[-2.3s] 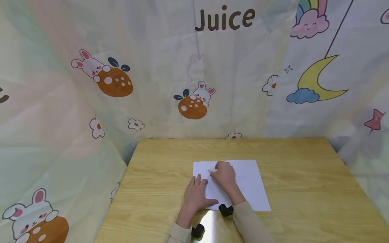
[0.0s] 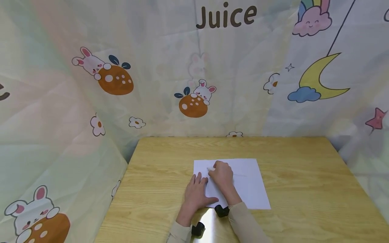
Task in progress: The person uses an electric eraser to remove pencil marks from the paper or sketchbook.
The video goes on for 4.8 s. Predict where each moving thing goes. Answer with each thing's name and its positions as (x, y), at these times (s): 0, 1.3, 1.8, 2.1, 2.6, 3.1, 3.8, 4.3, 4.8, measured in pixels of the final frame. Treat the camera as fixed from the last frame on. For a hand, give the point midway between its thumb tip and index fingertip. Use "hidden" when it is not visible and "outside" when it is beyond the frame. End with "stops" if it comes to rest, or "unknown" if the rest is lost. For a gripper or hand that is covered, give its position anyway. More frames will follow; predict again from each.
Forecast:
white electric eraser: (211, 169) (212, 168) (245, 170) (257, 178) (257, 179) (256, 178) (255, 177) (253, 176) (257, 176)
right hand: (215, 173) (214, 170) (246, 172) (259, 180) (260, 182) (257, 181) stops

